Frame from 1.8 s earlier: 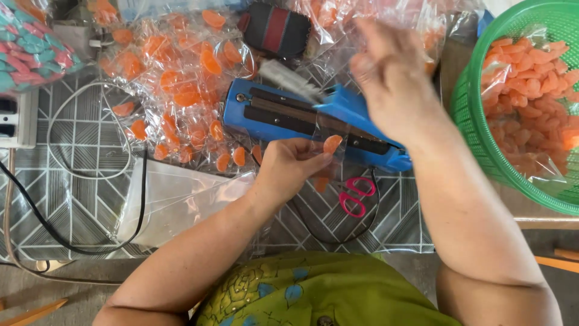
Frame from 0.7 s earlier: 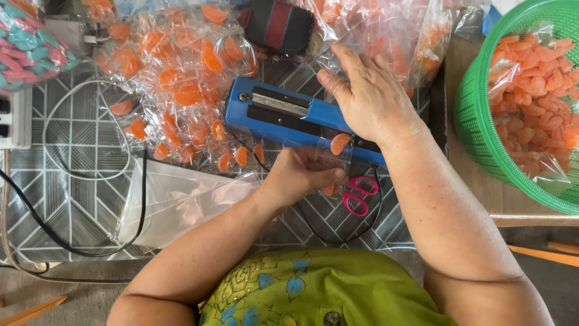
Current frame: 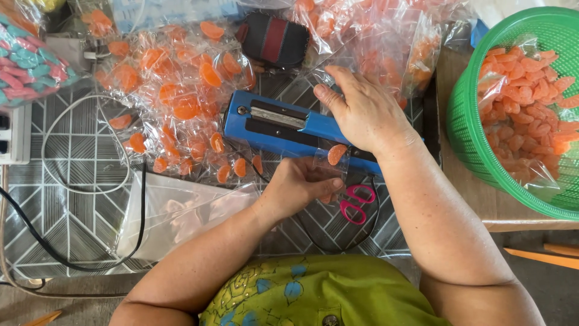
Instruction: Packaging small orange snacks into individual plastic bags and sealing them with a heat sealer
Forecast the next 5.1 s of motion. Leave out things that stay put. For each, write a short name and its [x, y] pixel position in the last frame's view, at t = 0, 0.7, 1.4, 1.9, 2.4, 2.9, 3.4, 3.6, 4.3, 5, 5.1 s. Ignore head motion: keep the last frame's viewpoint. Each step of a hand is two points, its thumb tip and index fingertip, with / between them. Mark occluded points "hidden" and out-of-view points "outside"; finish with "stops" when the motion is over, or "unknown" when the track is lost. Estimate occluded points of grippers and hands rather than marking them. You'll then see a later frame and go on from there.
blue heat sealer: [324, 129] [323, 129] [329, 127] [341, 122] [341, 122] [341, 122] [341, 122] [341, 122] [341, 122] [328, 124] [324, 126]
left hand: [342, 185]/[340, 176] [341, 183]/[340, 175] [340, 180]/[340, 176] [338, 172]/[337, 170] [337, 171]/[336, 165] [338, 171]/[337, 165] [332, 173]/[334, 166] [334, 174]/[334, 165] [332, 177]/[338, 152] [325, 185]/[328, 170] [325, 185]/[328, 171]
right hand: [315, 82]/[328, 69] [319, 83]/[328, 82] [344, 79]/[338, 75] [407, 182]/[401, 182] [375, 187]/[363, 183] [366, 176]/[360, 142] [353, 165]/[335, 132] [346, 160]/[323, 131] [435, 184]/[425, 166] [332, 92]/[329, 40] [321, 90]/[326, 45]

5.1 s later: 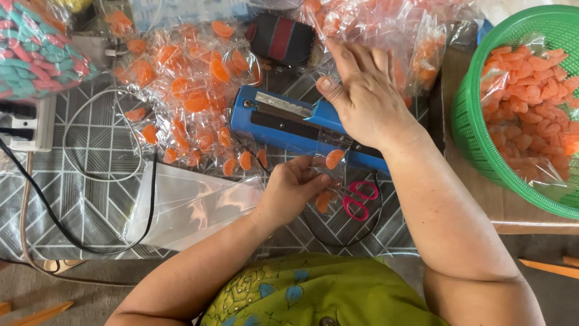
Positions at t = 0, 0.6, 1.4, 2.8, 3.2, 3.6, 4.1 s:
blue heat sealer: [327, 120] [323, 123] [324, 124] [347, 113] stops
clear plastic strip with orange snacks: [329, 172] [329, 173] [329, 174] [342, 164] [335, 183] [332, 185] [335, 188]
left hand: [327, 178]/[331, 165] [330, 179]/[330, 165] [332, 180]/[332, 165] [327, 178]/[342, 136] [330, 147]/[334, 138] [345, 139]/[349, 138] [348, 153]/[345, 150]
right hand: [322, 81]/[329, 40] [313, 85]/[321, 57] [312, 84]/[322, 62] [350, 181]/[337, 170] [334, 201]/[333, 204] [331, 208]/[330, 212] [327, 216]/[330, 195]

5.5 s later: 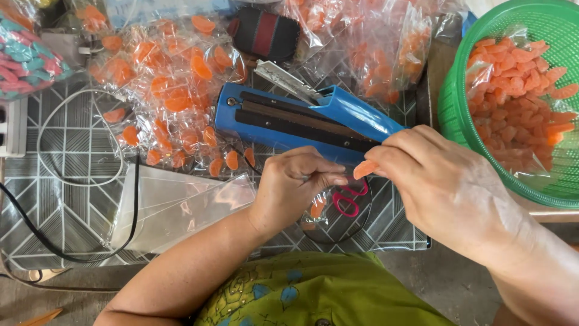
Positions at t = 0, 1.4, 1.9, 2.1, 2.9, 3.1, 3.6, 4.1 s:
clear plastic strip with orange snacks: [319, 197] [320, 191] [321, 195] [319, 193] [319, 180] [319, 173] [315, 170] [317, 166]
orange segment-shaped snack: [365, 169] [336, 179] [326, 177] [322, 176] [322, 159] [322, 157] [322, 151] [321, 146]
left hand: [348, 184]/[344, 171] [328, 166]/[341, 147] [335, 190]/[331, 180] [334, 184]/[332, 175] [329, 166]/[324, 159] [324, 155]/[322, 149] [320, 166]/[317, 161] [315, 155]/[320, 161]
right hand: [392, 162]/[365, 169] [343, 176]/[347, 168] [333, 175]/[338, 133] [335, 171]/[342, 141] [346, 151]/[348, 142] [301, 188]/[308, 152] [294, 203]/[308, 124] [325, 208]/[327, 148]

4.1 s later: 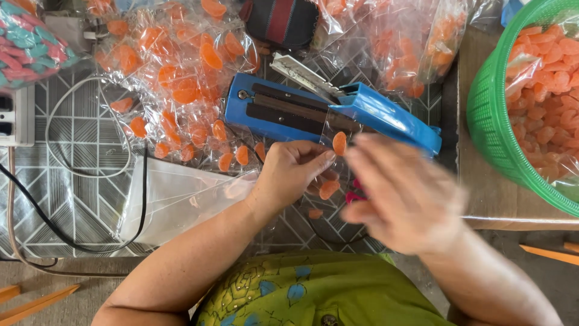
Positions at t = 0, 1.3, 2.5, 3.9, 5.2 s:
blue heat sealer: [349, 106] [327, 117] [327, 117] [348, 116] [348, 116]
pink-handled scissors: [356, 191] [356, 191] [356, 191] [356, 191] [383, 201]
left hand: [333, 154]/[337, 159] [344, 179]/[342, 166] [345, 183]/[345, 169] [342, 179]/[340, 165] [340, 180]/[337, 176]
right hand: [346, 220]/[350, 152] [323, 79]/[325, 64] [321, 79]/[322, 85] [394, 154]/[397, 144] [384, 225]/[376, 193]

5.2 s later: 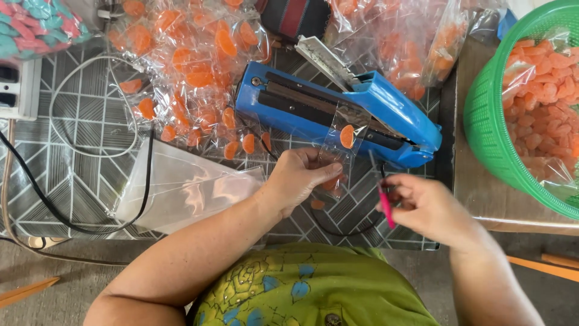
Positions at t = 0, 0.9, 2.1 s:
pink-handled scissors: [383, 192] [380, 227] [380, 218]
left hand: [344, 168]/[340, 165] [323, 214]/[341, 176] [317, 211]/[342, 172]
right hand: [382, 215]/[376, 185] [386, 250]/[366, 219] [375, 235]/[364, 214]

